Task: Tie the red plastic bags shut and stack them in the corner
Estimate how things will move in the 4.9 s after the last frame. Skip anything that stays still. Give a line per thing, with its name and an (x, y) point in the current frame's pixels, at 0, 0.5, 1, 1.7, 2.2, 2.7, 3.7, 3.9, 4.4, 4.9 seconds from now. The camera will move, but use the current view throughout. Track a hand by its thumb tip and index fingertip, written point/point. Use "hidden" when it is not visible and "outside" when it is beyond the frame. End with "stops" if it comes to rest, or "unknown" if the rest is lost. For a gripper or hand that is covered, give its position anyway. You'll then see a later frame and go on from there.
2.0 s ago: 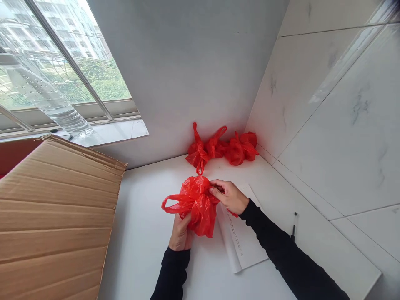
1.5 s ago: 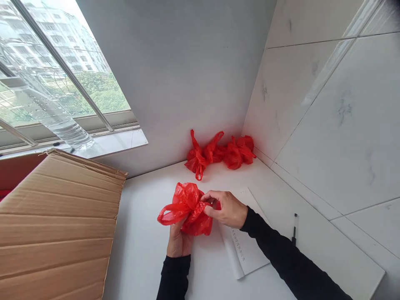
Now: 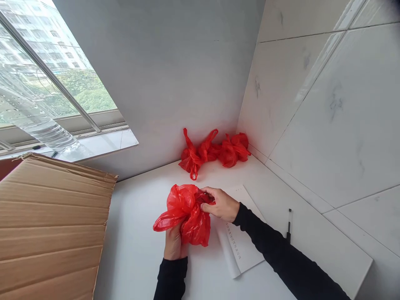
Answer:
red plastic bag: (188, 213) (188, 213) (186, 202) (189, 202) (191, 203) (192, 204) (193, 211) (192, 212) (186, 209) (188, 205)
left hand: (185, 212)/(186, 208) (183, 210)/(184, 201) (186, 210)/(182, 198) (189, 211)/(185, 198) (183, 208)/(185, 198) (192, 213)/(189, 200) (190, 215)/(187, 204) (187, 212)/(186, 203) (184, 211)/(181, 201) (192, 212)/(184, 196)
right hand: (200, 207)/(195, 196) (199, 202)/(198, 203) (197, 213)/(198, 186) (204, 203)/(200, 186) (205, 201)/(200, 187) (204, 202)/(199, 190) (201, 201)/(199, 194) (201, 196)/(200, 194) (198, 204)/(198, 186) (200, 203)/(198, 193)

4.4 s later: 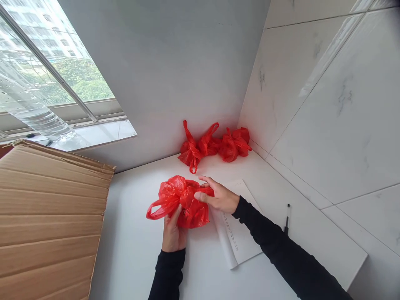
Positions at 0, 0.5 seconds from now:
left hand: (182, 203)/(179, 194) (190, 204)/(182, 189)

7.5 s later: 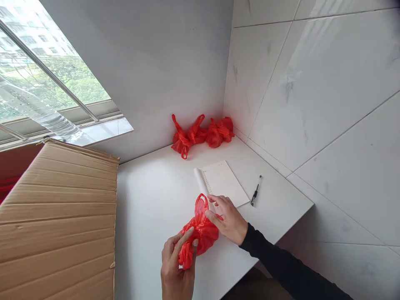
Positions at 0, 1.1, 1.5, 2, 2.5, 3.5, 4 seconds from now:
red plastic bag: (199, 234) (179, 237) (184, 237) (192, 249) (188, 250) (190, 247) (186, 250)
left hand: (195, 247)/(193, 231) (172, 252)/(176, 235) (166, 256)/(164, 235) (185, 259)/(184, 237) (164, 273)/(173, 251) (174, 274)/(180, 259) unknown
right hand: (207, 215)/(206, 200) (184, 221)/(183, 201) (192, 203)/(194, 210) (198, 239)/(191, 225) (208, 232)/(204, 231) (209, 211)/(204, 208) (200, 211)/(196, 209)

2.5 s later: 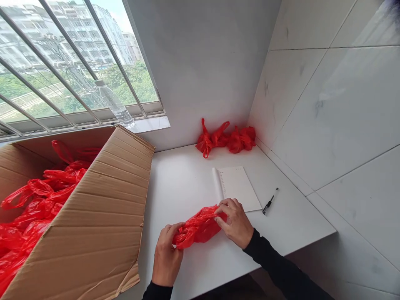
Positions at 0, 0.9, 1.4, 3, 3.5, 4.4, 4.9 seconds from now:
red plastic bag: (199, 227) (202, 223) (199, 224) (81, 138) outside (192, 230) (195, 227)
left hand: (178, 239)/(187, 224) (186, 240)/(194, 229) unknown
right hand: (218, 218)/(215, 216) (222, 200)/(218, 197) (215, 197)/(211, 195) unknown

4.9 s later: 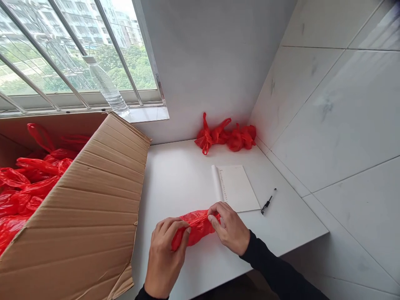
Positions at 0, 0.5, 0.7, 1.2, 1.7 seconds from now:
red plastic bag: (195, 227) (190, 226) (194, 227) (194, 223) (180, 239)
left hand: (187, 232)/(189, 226) (170, 226)/(168, 220) (184, 232)/(180, 217) (164, 236)/(157, 234) (152, 244)/(151, 237)
right hand: (214, 217)/(211, 220) (215, 210)/(213, 213) (212, 215)/(210, 211) (221, 211)/(222, 198) (201, 238)/(205, 244)

